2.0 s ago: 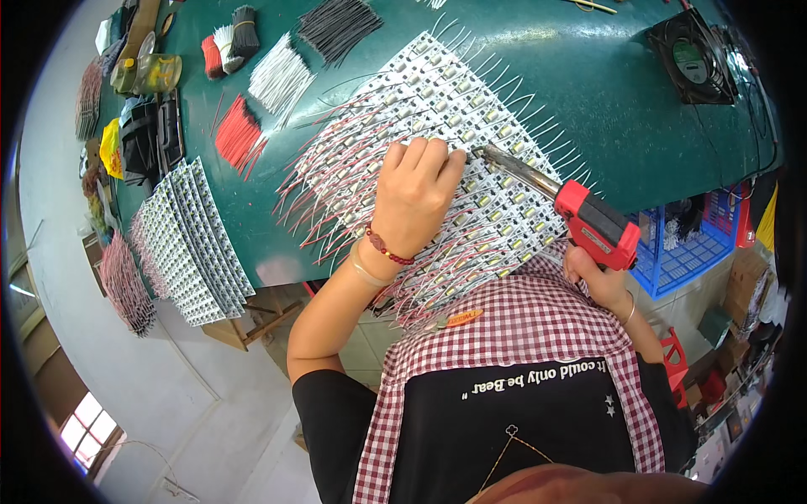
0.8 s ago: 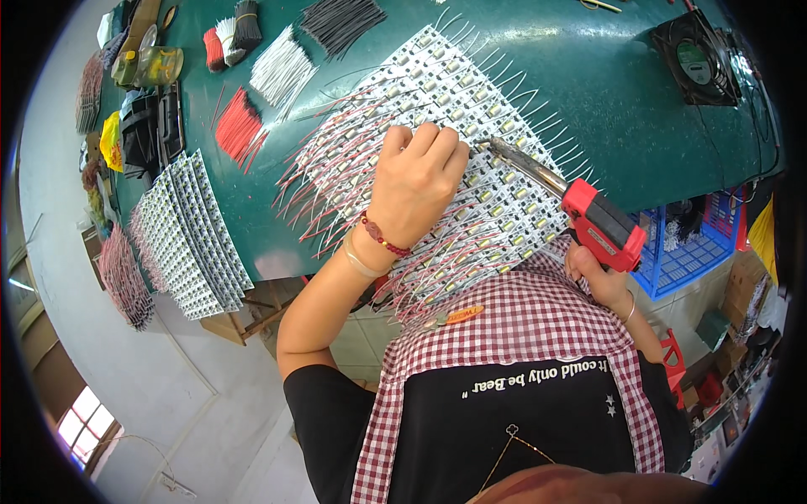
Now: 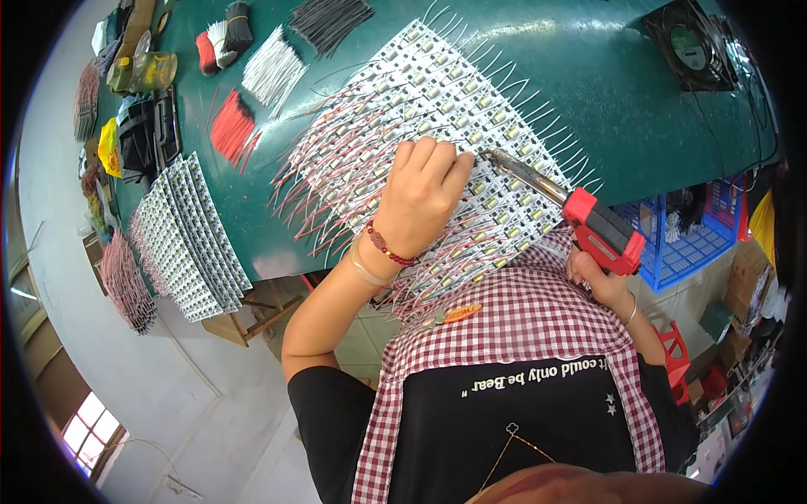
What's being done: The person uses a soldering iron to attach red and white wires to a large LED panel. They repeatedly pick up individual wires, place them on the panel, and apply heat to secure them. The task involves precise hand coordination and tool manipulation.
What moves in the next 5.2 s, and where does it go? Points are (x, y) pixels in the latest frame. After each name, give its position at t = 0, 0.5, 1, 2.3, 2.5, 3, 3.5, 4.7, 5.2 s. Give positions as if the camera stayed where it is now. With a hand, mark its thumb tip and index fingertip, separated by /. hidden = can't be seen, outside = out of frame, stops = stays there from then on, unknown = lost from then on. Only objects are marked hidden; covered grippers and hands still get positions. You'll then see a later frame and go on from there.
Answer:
red soldering gun: (594, 223) (594, 225) (603, 233) (606, 246) (603, 254) (600, 255) (606, 256) (597, 267) (608, 264)
left hand: (449, 175)/(471, 155) (448, 174)/(470, 154) (464, 192)/(484, 173) (474, 205)/(497, 186) (473, 204)/(494, 187) (475, 198)/(491, 186) (478, 204)/(496, 192) stops
right hand: (572, 258)/(570, 261) (572, 261)/(570, 261) (578, 267)/(576, 269) (579, 278)/(575, 277) (578, 284)/(575, 281) (570, 285)/(571, 273) (578, 285)/(575, 285) (572, 294)/(574, 284) (581, 290)/(579, 291)

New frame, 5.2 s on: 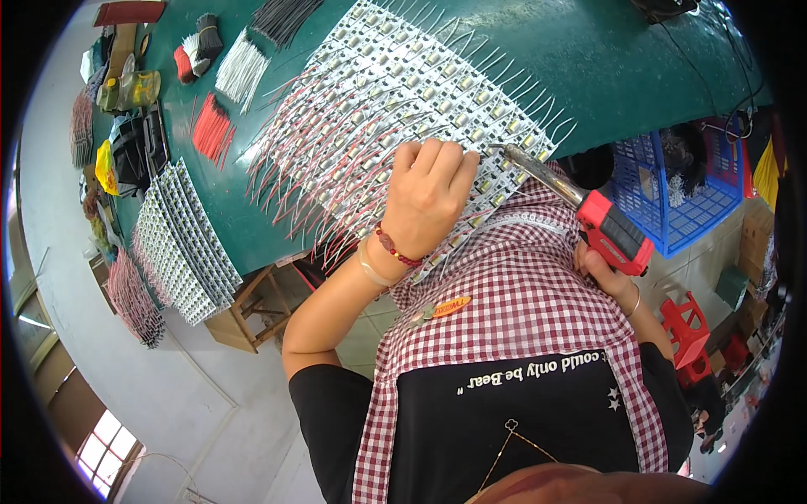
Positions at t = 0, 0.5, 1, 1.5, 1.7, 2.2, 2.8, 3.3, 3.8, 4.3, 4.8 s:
red soldering gun: (607, 224) (605, 233) (597, 235) (600, 232) (596, 231) (605, 227) (610, 225) (605, 234) (604, 234) (609, 234) (623, 203)
left hand: (458, 172)/(474, 155) (466, 187)/(483, 169) (467, 179)/(481, 164) (467, 177)/(479, 162) (466, 176)/(479, 161) (462, 174)/(474, 159) (430, 201)/(452, 179) (448, 189)/(476, 168) (451, 186)/(474, 168) (452, 186)/(473, 167) (401, 191)/(426, 172)
right hand: (580, 255)/(578, 258) (579, 264)/(580, 263) (575, 264)/(575, 256) (575, 265)/(575, 256) (574, 262)/(574, 253) (576, 258)/(575, 258) (583, 254)/(580, 260) (578, 263)/(579, 261) (578, 267)/(578, 258) (580, 266)/(582, 265) (603, 236)/(593, 198)

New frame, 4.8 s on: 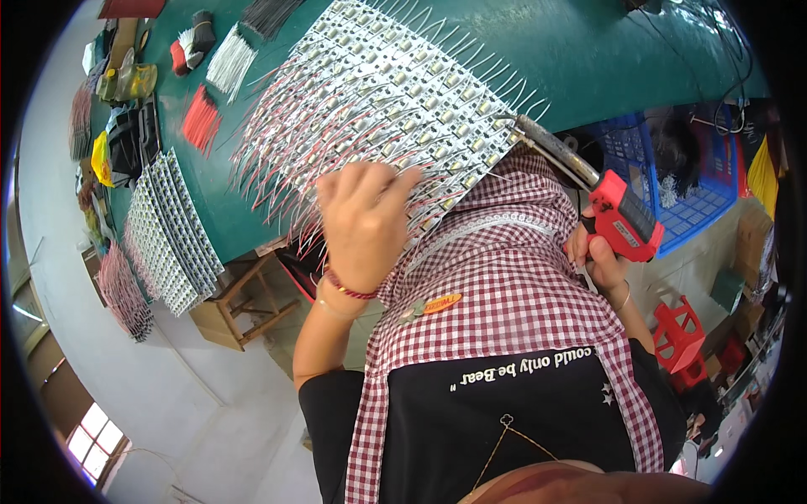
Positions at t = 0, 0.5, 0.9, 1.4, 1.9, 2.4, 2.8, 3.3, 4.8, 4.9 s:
red soldering gun: (614, 210) (576, 71) (514, 42) (625, 41) (624, 34) (631, 39) (604, 38) (673, 76) (445, 73) (430, 90)
small bunch of white wires: hidden hidden hidden hidden hidden (251, 63) hidden hidden (417, 136) (409, 136)
left hand: (390, 190)/(416, 172) (396, 149)/(399, 140) (460, 125)/(464, 116) outside (268, 68)/(258, 62) (277, 69)/(271, 67) (270, 72)/(264, 62) outside (431, 152)/(445, 162) (431, 148)/(442, 152)
right hand: (594, 242)/(583, 204) (553, 116)/(532, 83) (483, 107)/(474, 70) (596, 74)/(585, 47) (601, 67)/(588, 43) (605, 75)/(594, 50) (576, 64)/(565, 65) (644, 87)/(627, 88) (447, 153)/(440, 95) (453, 157)/(441, 86)

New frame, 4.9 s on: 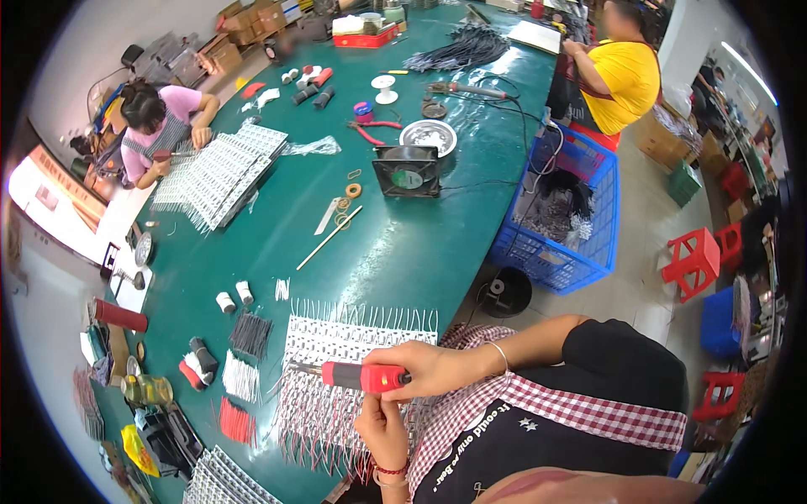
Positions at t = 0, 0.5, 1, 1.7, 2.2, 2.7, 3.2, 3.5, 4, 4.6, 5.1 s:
red soldering gun: (362, 377) (362, 371) (379, 353) (380, 274) (340, 305) (337, 309) (335, 310) (339, 314) (362, 261) (477, 133) (390, 242)
small bunch of white wires: (371, 394) (370, 389) (389, 374) (292, 367) (293, 348) (292, 348) (291, 347) (291, 347) (292, 349) (291, 359) (299, 355)
left hand: (383, 394)/(391, 391) (380, 386)/(378, 374) (391, 377)/(388, 374) (305, 373)/(301, 369) (295, 364)/(293, 354) (295, 363)/(292, 352) (295, 365)/(292, 352) (296, 365)/(292, 352) (295, 365)/(293, 353) (290, 370)/(288, 358) (299, 373)/(298, 358)
right hand: (388, 395)/(365, 372) (390, 384)/(363, 364) (404, 370)/(375, 342) (385, 313)/(375, 300) (349, 328)/(353, 326) (347, 332)/(354, 333) (342, 336)/(351, 334) (347, 338)/(356, 335) (367, 284)/(364, 280) (473, 141)/(476, 143) (397, 270)/(390, 265)

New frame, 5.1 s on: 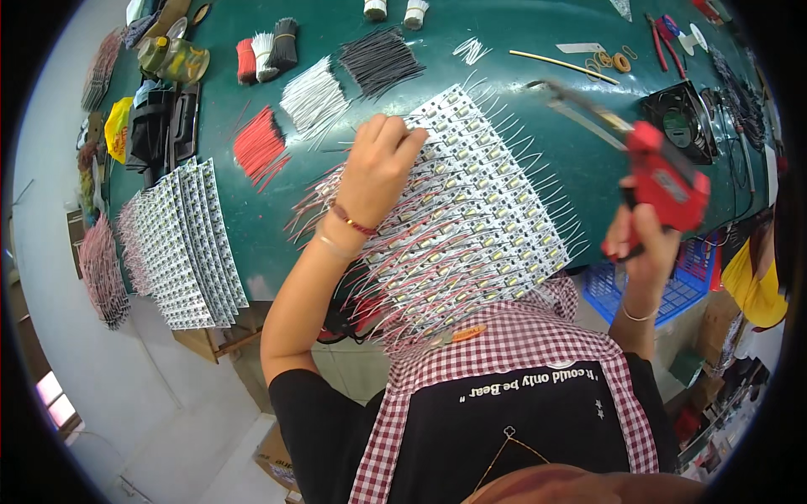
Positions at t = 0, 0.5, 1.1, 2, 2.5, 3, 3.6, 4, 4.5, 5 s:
red soldering gun: (663, 174) (550, 163) (551, 161) (568, 169) (556, 187) (562, 186) (573, 203) (573, 208) (573, 209) (581, 208)
small bunch of white wires: (426, 130) (434, 130) (435, 132) (432, 131) (444, 145) (445, 144) (455, 158) stops
left hand: (402, 148)/(421, 133) (416, 151)/(429, 136) (417, 152)/(431, 136) (415, 152)/(429, 134) (428, 166)/(441, 150) (428, 165)/(442, 150) (434, 179)/(451, 160) (435, 175)/(450, 159) (432, 179)/(450, 163) (429, 181)/(452, 163)
right hand: (644, 204)/(629, 178) (533, 198)/(538, 198) (530, 199)/(535, 200) (551, 204)/(545, 191) (539, 221)/(542, 213) (540, 224)/(545, 210) (553, 235)/(557, 221) (550, 240)/(557, 220) (551, 240)/(556, 220) (557, 240)/(561, 225)

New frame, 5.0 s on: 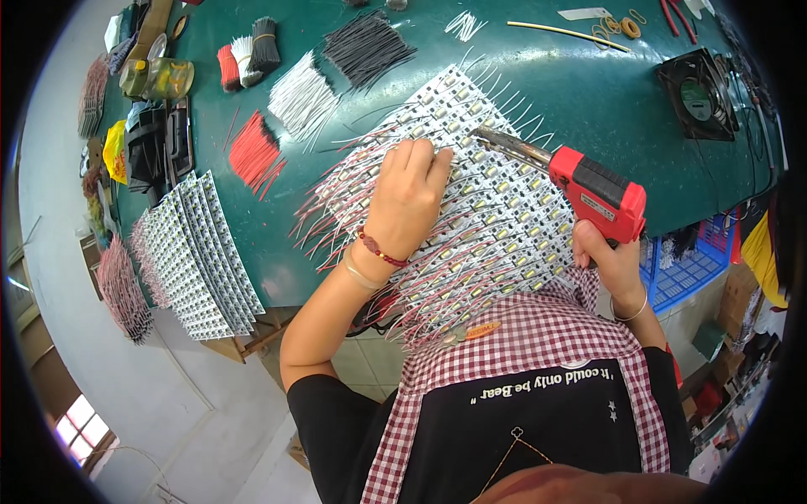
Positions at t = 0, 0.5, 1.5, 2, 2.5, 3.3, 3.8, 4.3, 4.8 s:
red soldering gun: (595, 190) (579, 192) (577, 196) (590, 195) (595, 214) (602, 215) (600, 233) (602, 233) (609, 243)
small bunch of white wires: (453, 149) (452, 148) (455, 146) (454, 145) (468, 161) (468, 162) (480, 176) (479, 177) (492, 190)
left hand: (431, 174)/(452, 153) (434, 171)/(450, 150) (435, 165)/(451, 150) (436, 163)/(450, 149) (448, 183)/(464, 165) (454, 180)/(466, 164) (460, 196)/(477, 177) (460, 195)/(476, 180) (470, 205)/(486, 192)
right hand: (572, 227)/(575, 210) (559, 229)/(563, 210) (556, 235)/(561, 207) (565, 234)/(569, 213) (572, 251)/(575, 233) (576, 253)/(577, 239) (581, 264)/(576, 267) (574, 274)/(574, 250) (583, 282)/(581, 264)

